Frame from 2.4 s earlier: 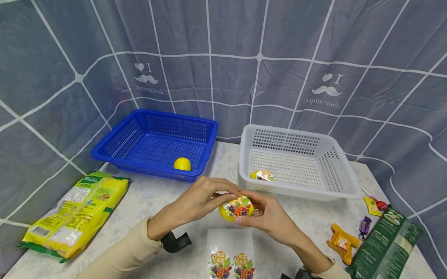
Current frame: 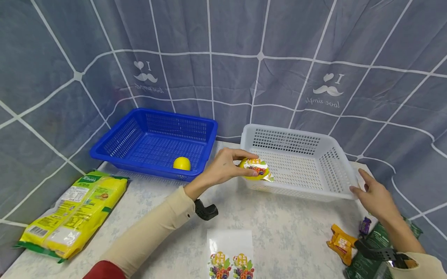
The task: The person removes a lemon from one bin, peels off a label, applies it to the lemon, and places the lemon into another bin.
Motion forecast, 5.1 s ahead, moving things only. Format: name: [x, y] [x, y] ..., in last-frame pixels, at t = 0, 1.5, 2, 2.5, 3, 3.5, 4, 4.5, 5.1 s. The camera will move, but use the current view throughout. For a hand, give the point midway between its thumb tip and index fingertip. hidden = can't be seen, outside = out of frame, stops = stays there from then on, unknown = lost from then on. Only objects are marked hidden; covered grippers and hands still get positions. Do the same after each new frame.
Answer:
yellow lemon with fruit sticker: [253, 169] [264, 164] stops
yellow lemon: [182, 164] [182, 164] [182, 164] [182, 164] [182, 164] [182, 164] [184, 162] [186, 160] [179, 148]
left hand: [256, 167] [268, 163] [261, 153] [217, 143] [186, 153] [182, 160] [184, 161] [185, 160] [178, 148]

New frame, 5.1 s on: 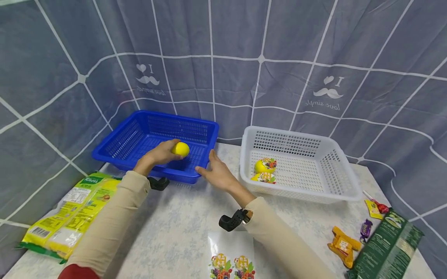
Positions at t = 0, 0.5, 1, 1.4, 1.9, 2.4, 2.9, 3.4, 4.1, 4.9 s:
yellow lemon: [180, 150] [181, 141] [212, 154] [233, 161] [233, 174] [226, 191] [231, 203] [231, 205] [230, 211] hidden
white sticker sheet: [232, 261] [232, 261] [232, 261] [232, 261] [232, 261] [232, 261] [232, 261] [232, 261] [232, 261] [245, 231]
colorful fruit sticker: [221, 267] [221, 267] [221, 267] [221, 267] [221, 267] [221, 267] [221, 267] [221, 267] [221, 267] [233, 229]
left hand: [179, 149] [181, 140] [213, 153] [233, 161] [230, 174] [222, 191] [228, 205] [229, 206] [228, 212] [222, 189]
right hand: [202, 157] [210, 158] [226, 156] [236, 159] [238, 173] [231, 190] [234, 201] [243, 200] [239, 241] [251, 199]

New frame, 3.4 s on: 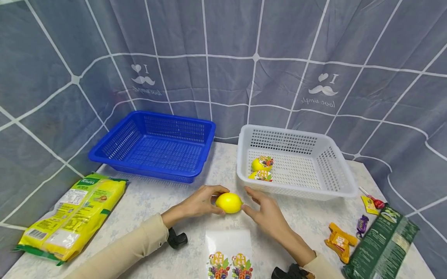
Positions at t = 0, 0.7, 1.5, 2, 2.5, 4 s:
yellow lemon: [228, 203] [228, 210] hidden hidden hidden [226, 213]
white sticker sheet: [228, 260] [228, 260] [242, 229] [237, 210] [242, 212] [221, 261]
colorful fruit sticker: [219, 265] [219, 265] [231, 227] [228, 197] stops
left hand: [226, 205] [226, 210] [219, 188] [230, 189] [231, 192] [226, 188]
right hand: [240, 199] [237, 239] [248, 197] [253, 183] [254, 181] [226, 235]

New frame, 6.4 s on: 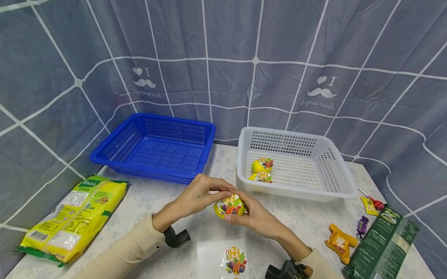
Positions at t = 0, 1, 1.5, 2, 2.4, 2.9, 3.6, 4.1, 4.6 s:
yellow lemon: [230, 208] [233, 207] [236, 206] [238, 202] [241, 198] [243, 189] [285, 172] [290, 179] [284, 180]
colorful fruit sticker: [230, 205] [233, 206] [237, 203] [238, 199] [240, 194] [242, 184] [287, 168] [294, 175] [289, 179]
left hand: [231, 194] [233, 197] [235, 200] [238, 200] [241, 194] [244, 185] [288, 168] [294, 176] [288, 178]
right hand: [224, 204] [229, 200] [231, 202] [234, 197] [244, 191] [297, 181] [347, 179] stops

